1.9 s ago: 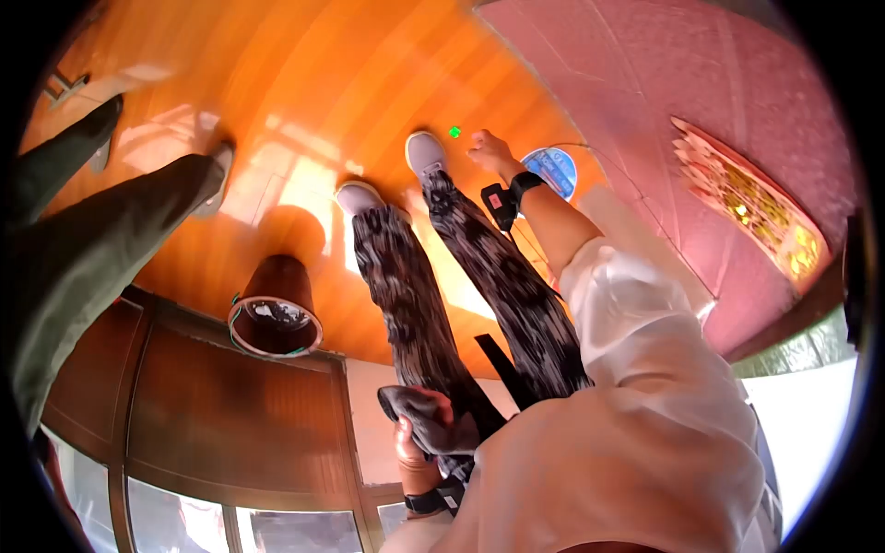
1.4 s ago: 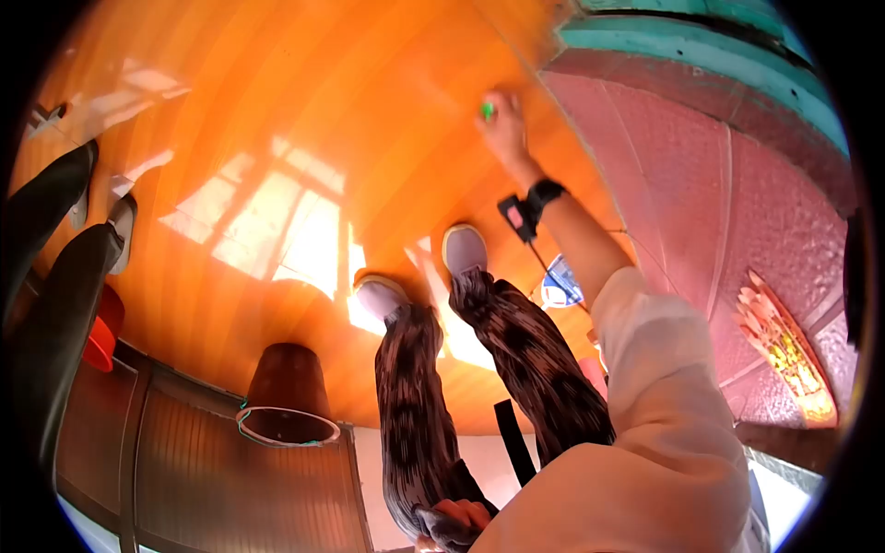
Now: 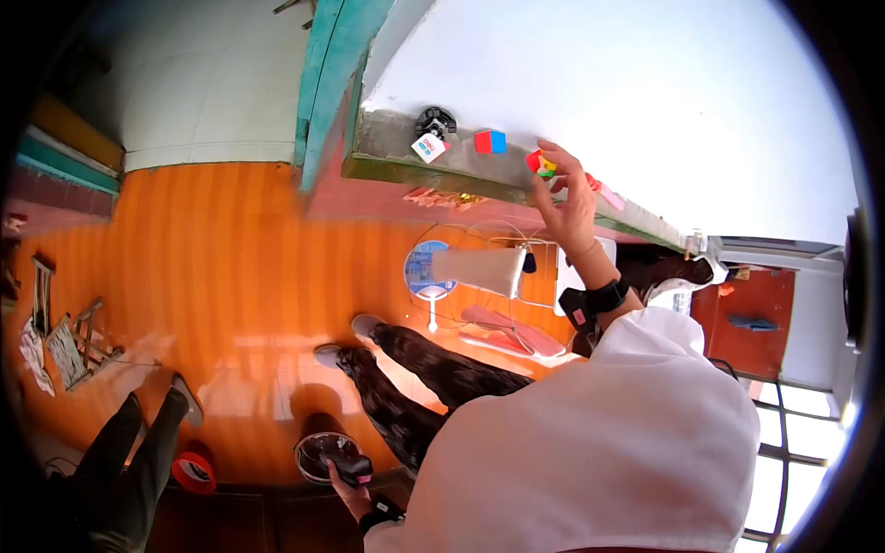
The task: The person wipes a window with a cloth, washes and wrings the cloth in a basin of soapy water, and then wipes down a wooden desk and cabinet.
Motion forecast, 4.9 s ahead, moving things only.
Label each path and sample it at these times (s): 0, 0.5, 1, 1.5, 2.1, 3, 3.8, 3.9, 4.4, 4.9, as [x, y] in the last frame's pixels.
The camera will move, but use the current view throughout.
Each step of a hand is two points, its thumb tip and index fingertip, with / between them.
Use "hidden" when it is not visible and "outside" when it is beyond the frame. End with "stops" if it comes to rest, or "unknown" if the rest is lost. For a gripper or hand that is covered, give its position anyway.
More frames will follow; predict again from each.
small green toy piece: [548, 174] [540, 195] [478, 485] hidden hidden hidden hidden hidden hidden hidden
brown bucket with green cord handle: [325, 451] [325, 451] [325, 451] [325, 451] [338, 467] [415, 479] [560, 457] [571, 451] [607, 428] [631, 412]
gray and pink cleaning cloth: [348, 466] [397, 484] [469, 498] [513, 450] [564, 384] [547, 366] [622, 375] [620, 381] [609, 389] [628, 395]
left hand: [329, 461]/[338, 452] [380, 487]/[385, 471] [460, 499]/[462, 492] [566, 425]/[570, 424] [561, 386]/[567, 379] [543, 378]/[543, 356] [620, 385]/[616, 373] [622, 386]/[617, 375] [612, 395]/[607, 386] [628, 401]/[622, 396]
right hand: [537, 177]/[545, 159] [528, 176]/[551, 165] [356, 457]/[345, 450] [315, 479]/[300, 477] [343, 475]/[336, 473] [412, 484]/[401, 482] [559, 460]/[551, 462] [571, 454]/[563, 456] [608, 429]/[603, 432] [632, 413]/[630, 416]

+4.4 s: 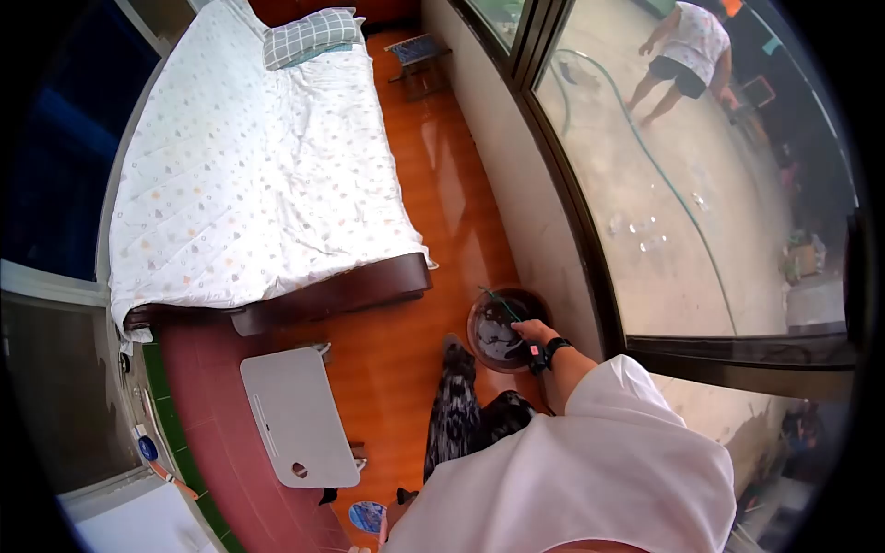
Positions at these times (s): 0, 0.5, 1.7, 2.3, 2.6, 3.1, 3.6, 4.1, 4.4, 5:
brown bucket with green cord handle: [509, 329] [478, 229] [443, 94] [427, 47] [417, 20] outside outside [402, 23] [406, 30] [411, 39]
gray and pink cleaning cloth: [405, 496] [410, 443] hidden [347, 115] [328, 77] [338, 53] [331, 42] [323, 42] [324, 56] [320, 56]
left hand: [411, 500]/[400, 505] [424, 429]/[417, 444] [382, 206]/[374, 228] [352, 107]/[344, 123] [332, 71]/[325, 82] [342, 48]/[335, 59] [334, 37]/[326, 47] [327, 38]/[318, 47] [326, 50]/[319, 61] [327, 51]/[316, 59]
right hand: [512, 325]/[518, 335] [480, 218]/[487, 226] [436, 75]/[443, 79] [422, 24]/[426, 31] outside/[416, 1] outside outside [395, 4]/[400, 8] [401, 11]/[404, 14] [408, 19]/[410, 22]

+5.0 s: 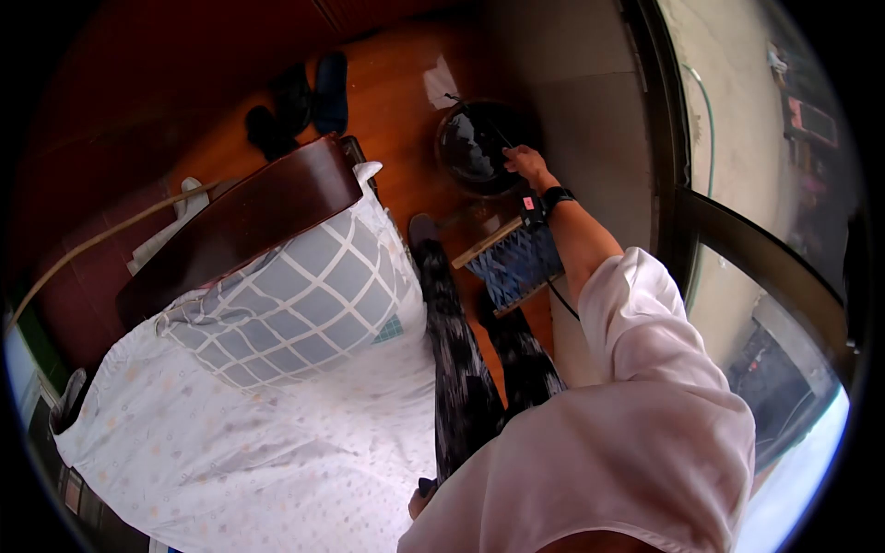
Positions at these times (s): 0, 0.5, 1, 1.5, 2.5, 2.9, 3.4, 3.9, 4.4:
gray and pink cleaning cloth: [427, 488] [408, 442] [457, 476] [463, 470] [475, 469] [495, 454] [480, 478] [526, 333] [538, 175]
folding stool with blue woven seat: [514, 264] [514, 264] [514, 264] [514, 264] [538, 315] [538, 303] stops
left hand: [437, 487]/[426, 492] [409, 445]/[396, 437] [447, 476]/[439, 466] [451, 466]/[453, 461] [467, 467]/[465, 462] [491, 460]/[482, 454] [455, 489]/[455, 469] [535, 357]/[514, 355] [454, 207]/[455, 213]
right hand: [505, 150]/[507, 157] [539, 282]/[538, 269] [567, 354]/[564, 348] [515, 318]/[516, 314] [565, 337]/[573, 328] [501, 454]/[495, 438] [509, 479]/[515, 452] [539, 355]/[537, 330] [535, 175]/[540, 166]

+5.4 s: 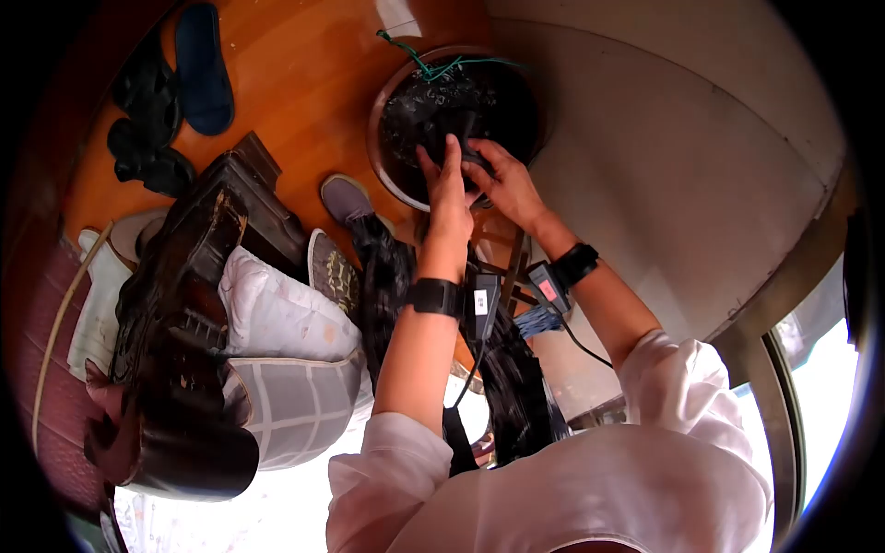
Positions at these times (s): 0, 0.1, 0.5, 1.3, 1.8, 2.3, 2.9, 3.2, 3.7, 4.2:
gray and pink cleaning cloth: [459, 145] [464, 151] [440, 129] [446, 138] [446, 137] [440, 136] [441, 134] [455, 139] [448, 138] [445, 146]
left hand: [451, 139]/[423, 151] [450, 124]/[425, 130] [405, 125]/[426, 133] [421, 121]/[436, 127] [426, 121]/[450, 133] [421, 125]/[420, 134] [428, 98]/[420, 108] [431, 104]/[450, 118] [429, 104]/[429, 109] [437, 130]/[421, 109]
right hand: [467, 167]/[468, 143] [476, 183]/[471, 155] [464, 111]/[464, 109] [442, 118]/[452, 119] [442, 121]/[443, 123] [456, 103]/[450, 114] [457, 123]/[449, 115] [458, 141]/[453, 141] [444, 107]/[456, 112] [456, 130]/[457, 121]

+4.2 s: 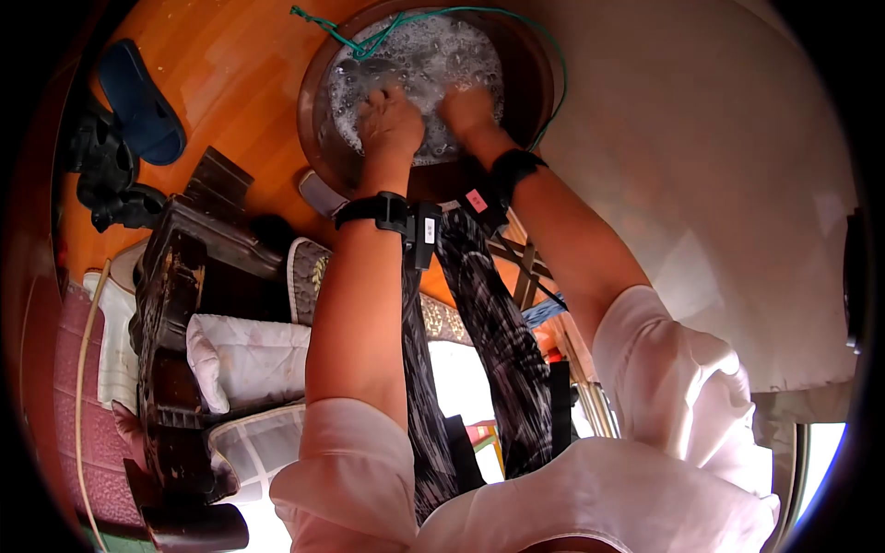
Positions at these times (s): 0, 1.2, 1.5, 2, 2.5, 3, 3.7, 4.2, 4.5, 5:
gray and pink cleaning cloth: [430, 122] [432, 122] [437, 128] [421, 117] [417, 131] [432, 136] [418, 94] [439, 112] stops
left hand: [414, 106]/[391, 81] [415, 105]/[438, 112] [416, 115]/[436, 125] [394, 121]/[404, 81] [404, 78]/[423, 93] [381, 105]/[423, 106] [382, 85]/[359, 77] [397, 105]/[383, 91] [417, 93]/[415, 101] [445, 139]/[440, 126]
right hand: [442, 100]/[443, 88] [421, 90]/[420, 90] [435, 82]/[425, 88] [440, 115]/[421, 93] [439, 156]/[427, 154] [415, 105]/[426, 98] [439, 98]/[436, 78] [470, 102]/[463, 97] [459, 110]/[469, 78] [485, 132]/[480, 109]

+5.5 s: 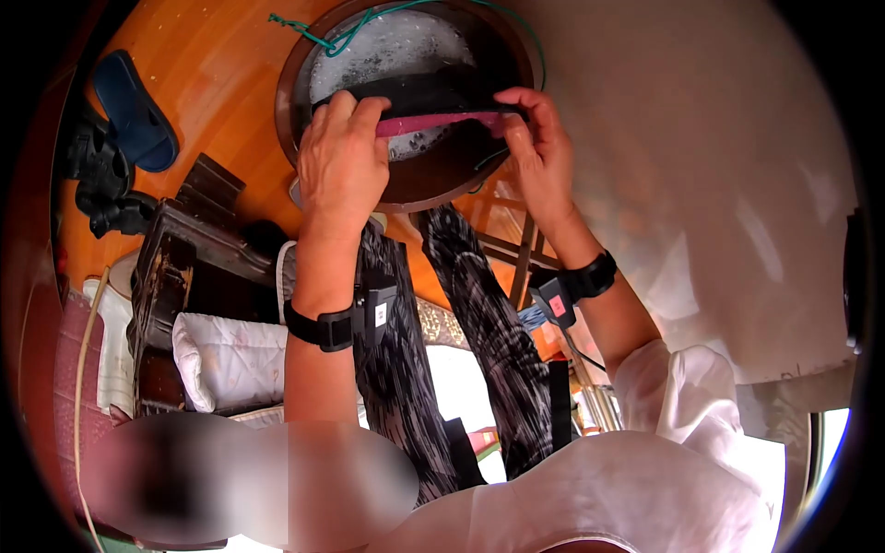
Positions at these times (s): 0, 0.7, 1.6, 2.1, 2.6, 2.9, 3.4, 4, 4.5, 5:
gray and pink cleaning cloth: [429, 108] [430, 73] [400, 63] [387, 109] [397, 112] [388, 95] [409, 128] [453, 152] stops
left hand: [387, 136]/[385, 104] [392, 101]/[381, 102] [369, 67]/[335, 63] [363, 80]/[380, 78] [372, 88]/[384, 86] [387, 125]/[364, 74] [394, 101]/[394, 98] [418, 119]/[457, 108] [489, 147]/[486, 148] [478, 153]/[464, 151]
right hand: [507, 114]/[504, 99] [466, 55]/[460, 57] [430, 59]/[442, 29] [380, 123]/[381, 115] [391, 69]/[413, 69] [408, 76]/[413, 60] [432, 181]/[423, 149] [452, 92]/[439, 74] [422, 85]/[421, 78] [436, 91]/[431, 97]

